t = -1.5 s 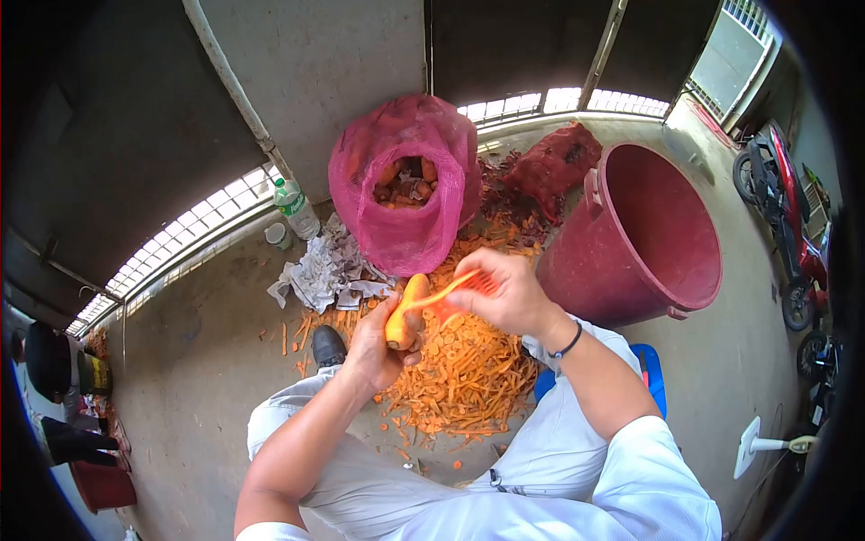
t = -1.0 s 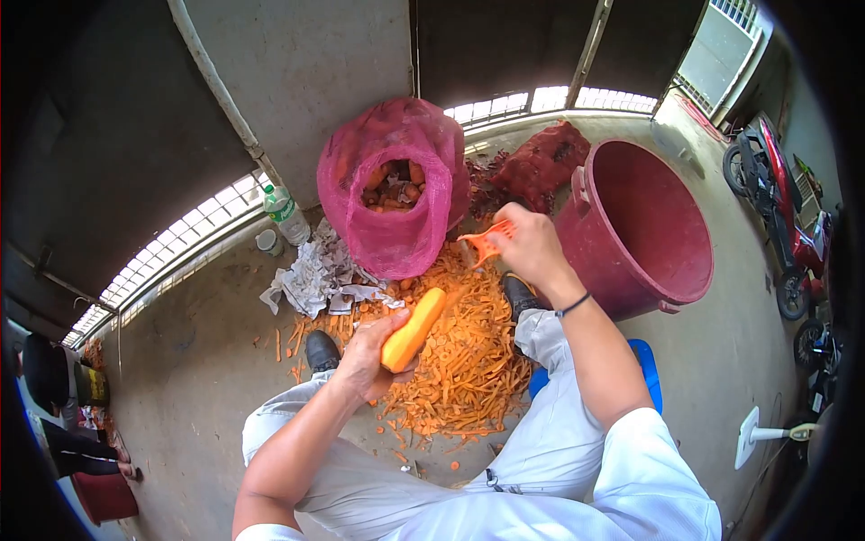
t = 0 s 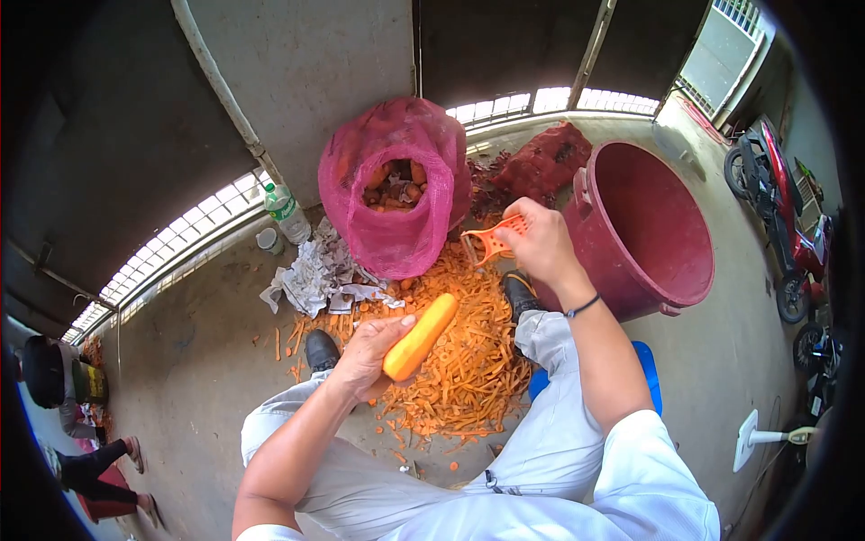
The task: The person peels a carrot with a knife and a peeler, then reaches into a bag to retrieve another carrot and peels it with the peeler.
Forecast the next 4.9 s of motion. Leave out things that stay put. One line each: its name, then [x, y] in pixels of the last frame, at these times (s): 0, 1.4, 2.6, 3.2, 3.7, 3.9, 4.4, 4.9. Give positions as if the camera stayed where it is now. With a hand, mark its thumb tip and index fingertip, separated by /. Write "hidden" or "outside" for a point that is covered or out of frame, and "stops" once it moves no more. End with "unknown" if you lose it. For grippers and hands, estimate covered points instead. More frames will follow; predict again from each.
carrot: [420, 335] [410, 318] [419, 330] [409, 323] [399, 310] [387, 306] [374, 299] [387, 289]
orange peeler: [492, 239] [429, 322] [464, 285] [483, 250] [479, 255] [474, 263] [462, 291] [617, 307]
left hand: [408, 315]/[426, 333] [392, 306]/[413, 310] [404, 300]/[428, 315] [412, 328]/[419, 307] [405, 308]/[399, 289] [382, 287]/[388, 287] [355, 273]/[375, 280] [374, 272]/[375, 272]
right hand: [501, 229]/[509, 221] [428, 325]/[432, 300] [466, 285]/[471, 270] [489, 244]/[492, 228] [488, 245]/[491, 230] [481, 255]/[485, 239] [468, 286]/[471, 267] [633, 309]/[635, 308]

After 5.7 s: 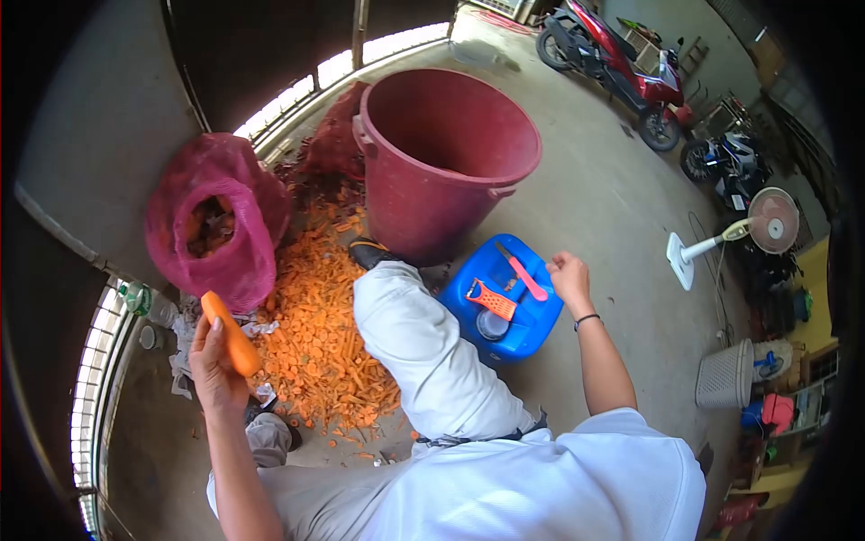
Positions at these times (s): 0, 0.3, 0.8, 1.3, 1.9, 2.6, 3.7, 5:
carrot: [231, 334] [242, 336] [251, 349] [248, 348] [256, 358] [251, 364] [241, 340] [255, 369]
knife with pink-red handle: [523, 273] [512, 262] [379, 272] [258, 352] [263, 360] [275, 332] [278, 284] [267, 350]
left hand: [215, 321]/[218, 306] [240, 324]/[239, 306] [249, 340]/[256, 331] [251, 355]/[252, 349] [256, 377]/[258, 361] [271, 369]/[245, 352] [256, 341]/[250, 321] [285, 382]/[273, 383]
right hand: [549, 265]/[554, 261] [515, 275]/[521, 262] [382, 283]/[383, 268] [277, 359]/[272, 335] [282, 372]/[279, 347] [270, 379]/[263, 340] [285, 290]/[287, 282] [278, 357]/[297, 341]

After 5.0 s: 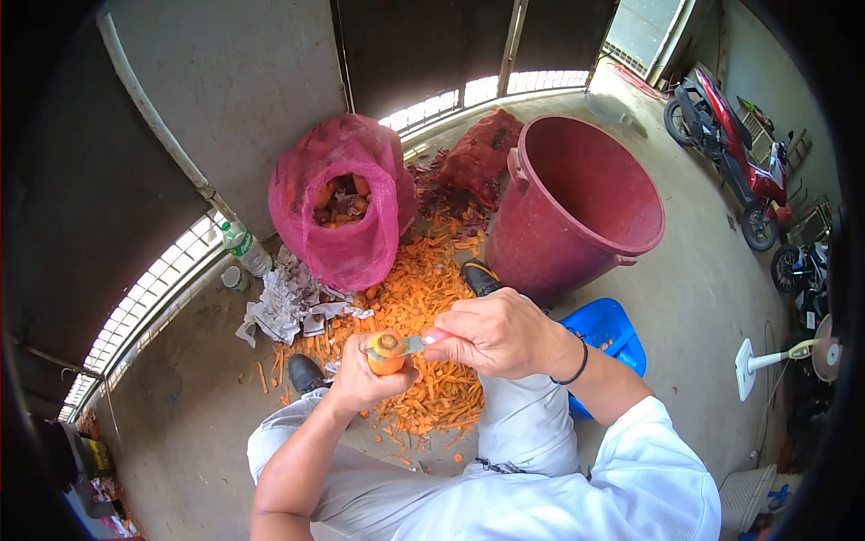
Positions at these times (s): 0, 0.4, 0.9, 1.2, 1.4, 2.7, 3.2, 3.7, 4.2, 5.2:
carrot: [387, 353] [379, 335] [388, 327] [386, 327] [385, 333] [405, 326] [395, 299] [387, 295] [386, 301] [398, 303]
knife with pink-red handle: [424, 341] [464, 247] [428, 310] [414, 324] [414, 333] [429, 295] [463, 263] [413, 305] [414, 293] [444, 259]
left hand: [414, 374]/[401, 371] [408, 355]/[397, 335] [423, 334]/[397, 321] [418, 336]/[405, 323] [415, 345]/[405, 335] [429, 350]/[386, 283] [362, 296]/[365, 297] [404, 322]/[398, 298] [408, 331]/[402, 302] [394, 317]/[387, 294]
right hand: [435, 351]/[451, 342] [468, 261]/[479, 267] [431, 326]/[436, 309] [420, 340]/[426, 322] [422, 345]/[423, 328] [407, 320]/[402, 302] [425, 295]/[422, 262] [414, 322]/[427, 299] [417, 307]/[434, 292] [420, 281]/[417, 279]

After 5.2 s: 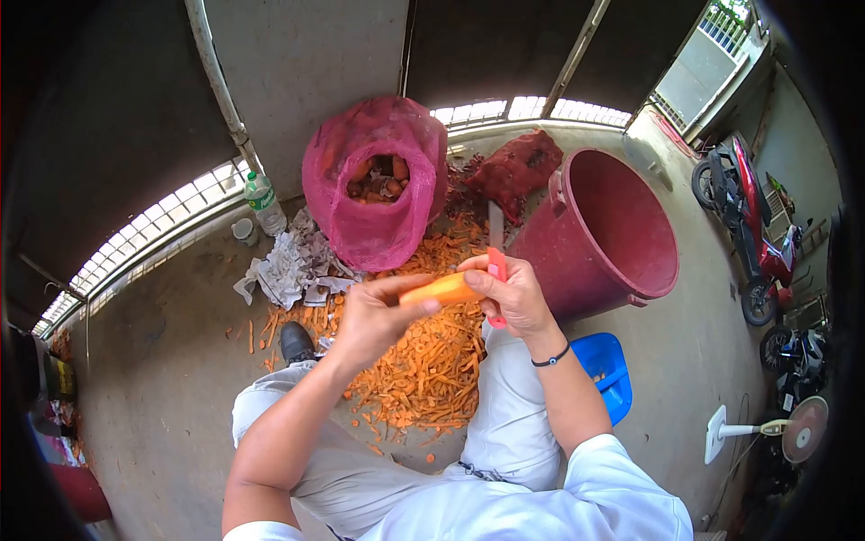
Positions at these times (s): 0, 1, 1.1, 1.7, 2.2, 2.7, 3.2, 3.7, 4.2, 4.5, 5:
carrot: [441, 291] [453, 300] [452, 299] [458, 295] [460, 290] [437, 294] [443, 310] [436, 290] [464, 284] [555, 254] hidden
knife with pink-red handle: [496, 258] [517, 280] [518, 285] [529, 289] [524, 292] [482, 288] [489, 281] [502, 267] [532, 262] [616, 255] [636, 274]
left hand: [435, 304]/[428, 280] [420, 269]/[423, 263] [392, 249]/[405, 253] [403, 255]/[419, 261] [418, 268]/[429, 259] [432, 282]/[443, 275] [439, 293]/[451, 289] [445, 303]/[437, 271] [450, 309]/[438, 277] [428, 273]/[427, 280] [450, 295]/[439, 298]
right hand: [469, 274]/[463, 271] [492, 284]/[487, 295] [492, 286]/[487, 294] [502, 291]/[493, 297] [504, 288]/[485, 297] [486, 293]/[491, 291] [483, 298]/[502, 291] [486, 269]/[485, 266] [488, 295]/[489, 259] [576, 269]/[585, 245] [621, 262]/[625, 260]

